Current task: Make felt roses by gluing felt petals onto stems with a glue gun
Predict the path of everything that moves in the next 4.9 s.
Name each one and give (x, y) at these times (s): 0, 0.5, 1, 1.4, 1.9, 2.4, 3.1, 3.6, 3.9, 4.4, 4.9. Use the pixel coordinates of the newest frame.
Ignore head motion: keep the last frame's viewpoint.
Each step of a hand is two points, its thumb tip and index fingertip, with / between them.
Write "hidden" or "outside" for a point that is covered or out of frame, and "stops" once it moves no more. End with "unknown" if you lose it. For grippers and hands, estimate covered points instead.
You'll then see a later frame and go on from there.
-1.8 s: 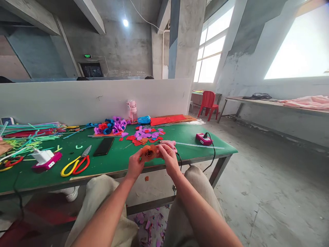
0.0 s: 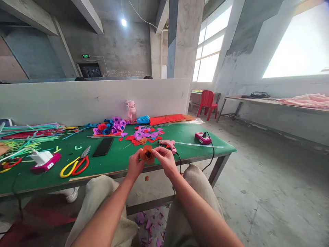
left hand: (146, 156)/(145, 158) (145, 156)/(145, 157) (145, 157)/(147, 154) (150, 155)/(148, 151) (147, 152)/(145, 149) (146, 154)/(145, 153) stops
right hand: (153, 151)/(153, 154) (154, 149)/(155, 154) (144, 159)/(146, 153) (149, 155)/(148, 152) (150, 153)/(150, 151) (152, 153)/(150, 153) (151, 152)/(152, 152) (151, 152)/(151, 154) (149, 154)/(150, 156) (157, 148)/(158, 151) (150, 154)/(153, 156)

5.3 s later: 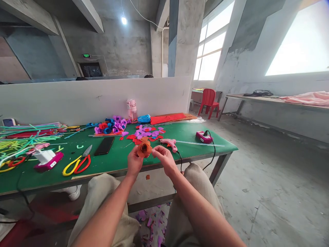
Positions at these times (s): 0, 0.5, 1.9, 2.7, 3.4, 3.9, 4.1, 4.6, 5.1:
brown felt rose on a stem: (144, 148) (146, 149) (148, 150) (149, 151) (141, 145) (146, 151) (147, 152) (136, 144) (144, 137)
left hand: (147, 151)/(146, 149) (148, 151)/(147, 150) (145, 154)/(147, 153) (146, 156)/(148, 153) (145, 149)/(144, 149) (145, 156)/(147, 155) (145, 157)/(147, 155) (143, 150)/(141, 151) (142, 148)/(145, 150)
right hand: (152, 150)/(154, 154) (149, 153)/(148, 155) (155, 154)/(155, 153) (156, 153)/(156, 154) (157, 149)/(157, 152) (145, 156)/(145, 151) (148, 157)/(147, 153) (145, 159)/(144, 159) (146, 152)/(146, 155)

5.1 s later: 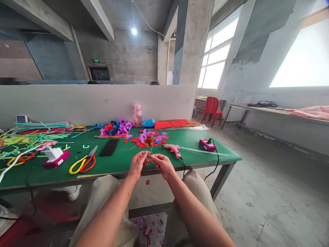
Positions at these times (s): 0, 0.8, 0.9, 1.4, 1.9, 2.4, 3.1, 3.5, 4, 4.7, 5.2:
brown felt rose on a stem: (150, 141) (153, 138) (154, 138) (147, 132) (151, 131) (148, 135) (149, 136) (150, 131) (153, 130) (156, 131) (147, 129)
left hand: (148, 152)/(150, 154) (149, 152)/(150, 154) (146, 151)/(148, 155) (148, 141)/(147, 143) (129, 136)/(128, 134) (119, 144)/(112, 142) unknown
right hand: (152, 156)/(151, 158) (155, 154)/(153, 156) (155, 154)/(154, 157) (145, 146)/(148, 148) (148, 137)/(150, 142) (146, 141)/(147, 144) (149, 141)/(151, 145) (151, 138)/(151, 144) (153, 138)/(152, 142) (154, 138)/(154, 142) (152, 139)/(152, 140)

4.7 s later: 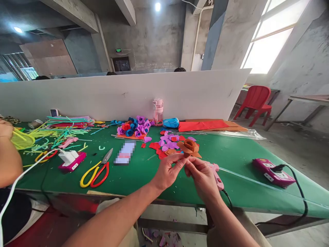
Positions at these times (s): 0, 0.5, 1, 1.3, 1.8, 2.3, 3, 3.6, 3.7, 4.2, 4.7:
brown felt rose on a stem: (189, 148) (174, 142) (176, 146) (175, 148) (182, 150) (186, 151) (182, 151) (182, 154) (181, 156) (174, 154) (155, 148)
left hand: (187, 160)/(192, 165) (177, 151)/(180, 154) (182, 155)/(184, 159) (181, 156)/(184, 160) (185, 161)/(186, 168) (187, 162)/(187, 168) (187, 161)/(185, 167) (184, 163)/(186, 167) (184, 164)/(184, 168) (171, 156)/(171, 158) (162, 153)/(162, 154)
right hand: (185, 160)/(184, 165) (182, 160)/(179, 157) (190, 155)/(185, 157) (190, 154)/(187, 157) (191, 157)/(186, 163) (190, 160)/(185, 162) (184, 159)/(182, 159) (186, 162)/(181, 160) (186, 163)/(182, 160) (183, 162)/(179, 161) (171, 170)/(174, 181)

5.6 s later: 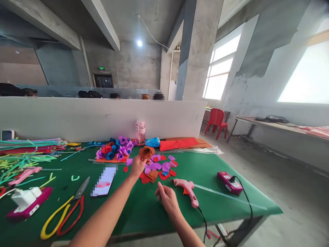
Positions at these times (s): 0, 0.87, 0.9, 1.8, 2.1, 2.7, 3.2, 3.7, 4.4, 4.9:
brown felt rose on a stem: (147, 153) (147, 161) (148, 161) (150, 159) (147, 157) (145, 154) (148, 158) (150, 159) stops
left hand: (150, 156)/(149, 158) (147, 161)/(146, 165) (147, 161)/(146, 165) (148, 162)/(149, 162) (147, 162)/(148, 164) (148, 159)/(147, 157) (147, 163)/(149, 163) stops
right hand: (158, 180)/(155, 194) (153, 160)/(151, 164) (153, 160)/(151, 163) (151, 162)/(149, 162) (149, 161)/(148, 158) (154, 155)/(154, 156) (155, 155)/(154, 155) (153, 158)/(152, 157) (154, 159)/(153, 160) (155, 160)/(153, 160)

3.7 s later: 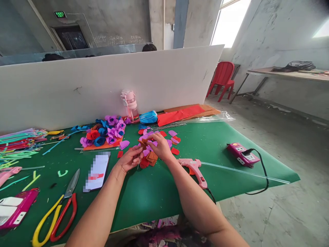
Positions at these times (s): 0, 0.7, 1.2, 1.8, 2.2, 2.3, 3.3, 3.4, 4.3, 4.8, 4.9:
left hand: (143, 149)/(145, 149) (144, 150)/(145, 150) (144, 150)/(145, 150) (143, 150)/(143, 151) (143, 150)/(143, 151) (144, 150)/(144, 151) (143, 150)/(144, 151) (143, 150)/(144, 151) (141, 145)/(140, 142) stops

